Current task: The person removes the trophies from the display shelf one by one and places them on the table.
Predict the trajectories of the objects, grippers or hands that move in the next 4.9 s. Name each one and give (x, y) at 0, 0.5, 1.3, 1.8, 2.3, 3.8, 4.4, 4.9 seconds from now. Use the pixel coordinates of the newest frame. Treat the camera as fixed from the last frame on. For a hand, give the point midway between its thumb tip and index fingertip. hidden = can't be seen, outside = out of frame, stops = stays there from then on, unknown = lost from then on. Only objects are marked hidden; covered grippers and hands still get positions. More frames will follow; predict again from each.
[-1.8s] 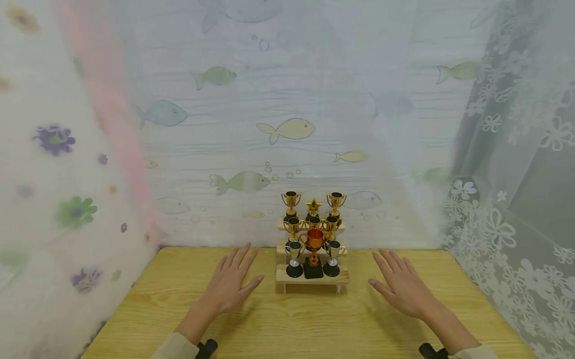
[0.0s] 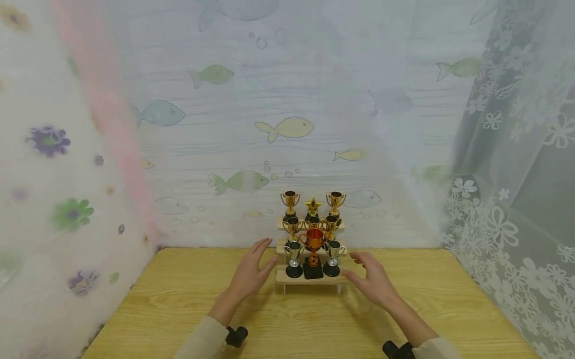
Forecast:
small silver trophy cup: (332, 258) (332, 258) (332, 258) (332, 258) (332, 258) (344, 258) (352, 258) (359, 258)
right hand: (344, 261) (336, 263) (328, 265) (325, 264) (325, 264) (338, 264) (346, 264) (354, 264)

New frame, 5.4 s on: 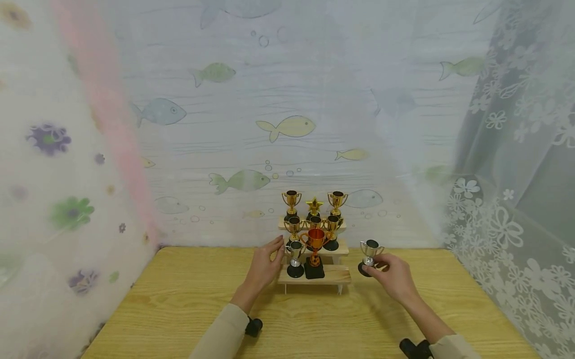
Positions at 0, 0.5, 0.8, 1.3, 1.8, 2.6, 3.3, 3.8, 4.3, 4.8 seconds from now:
small silver trophy cup: (369, 257) (376, 255) (379, 256) (385, 257) (387, 260) (390, 264) stops
right hand: (363, 263) (370, 261) (373, 261) (379, 264) (381, 265) (385, 268) (390, 270) (395, 275) (388, 276) (367, 274)

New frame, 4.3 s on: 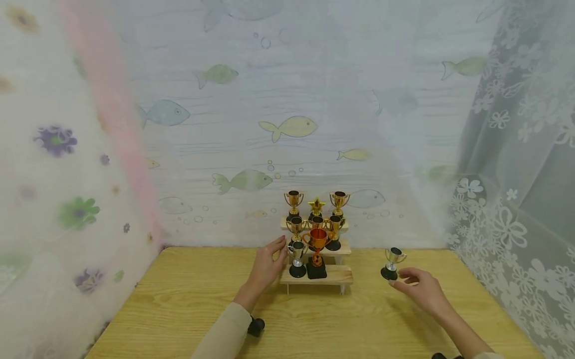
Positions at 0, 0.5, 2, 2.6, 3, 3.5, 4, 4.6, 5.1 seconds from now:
red-bronze trophy cup with square base: (317, 254) (317, 254) (317, 254) (317, 254) (318, 253) (318, 253) (319, 252) (324, 251) (330, 252)
right hand: (390, 276) (369, 275) (322, 271) (312, 265) (310, 264) (310, 265) (311, 265) (317, 265) (322, 266)

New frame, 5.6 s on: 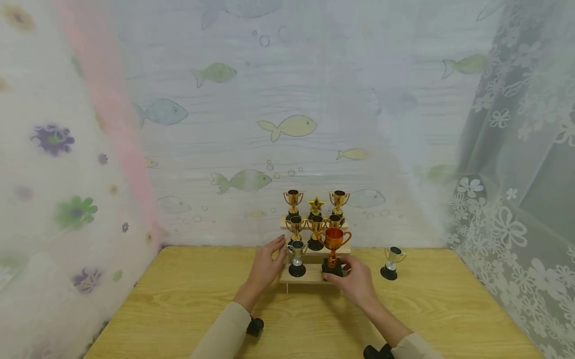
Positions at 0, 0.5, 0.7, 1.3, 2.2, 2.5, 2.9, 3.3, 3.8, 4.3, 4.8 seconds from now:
red-bronze trophy cup with square base: (333, 253) (343, 254) (348, 255) (360, 257) (371, 257) (370, 257) stops
right hand: (327, 267) (337, 269) (341, 269) (353, 271) (364, 269) (363, 269) (360, 268) (360, 267) (360, 267) (362, 269) (367, 271)

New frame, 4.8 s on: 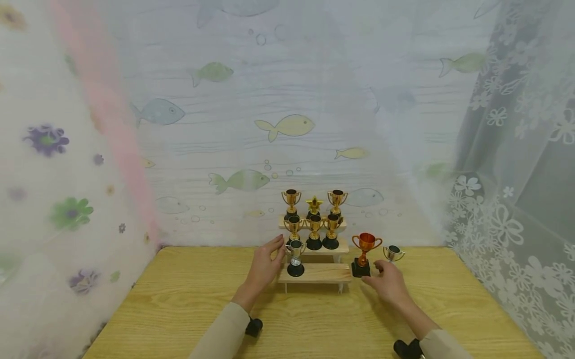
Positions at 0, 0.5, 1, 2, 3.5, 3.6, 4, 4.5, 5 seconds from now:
right hand: (366, 270) (367, 270) (360, 270) (331, 272) (298, 268) (296, 267) (292, 265) stops

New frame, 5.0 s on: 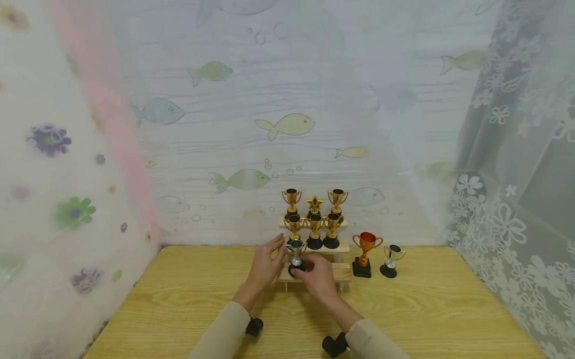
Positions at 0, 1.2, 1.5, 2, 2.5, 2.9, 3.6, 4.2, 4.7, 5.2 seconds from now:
small silver trophy cup: (296, 257) (317, 265) (322, 267) (333, 269) (345, 272) (355, 272) (374, 273) (382, 273) stops
right hand: (291, 264) (311, 275) (317, 277) (328, 279) (340, 280) (349, 279) (367, 280) (375, 280) stops

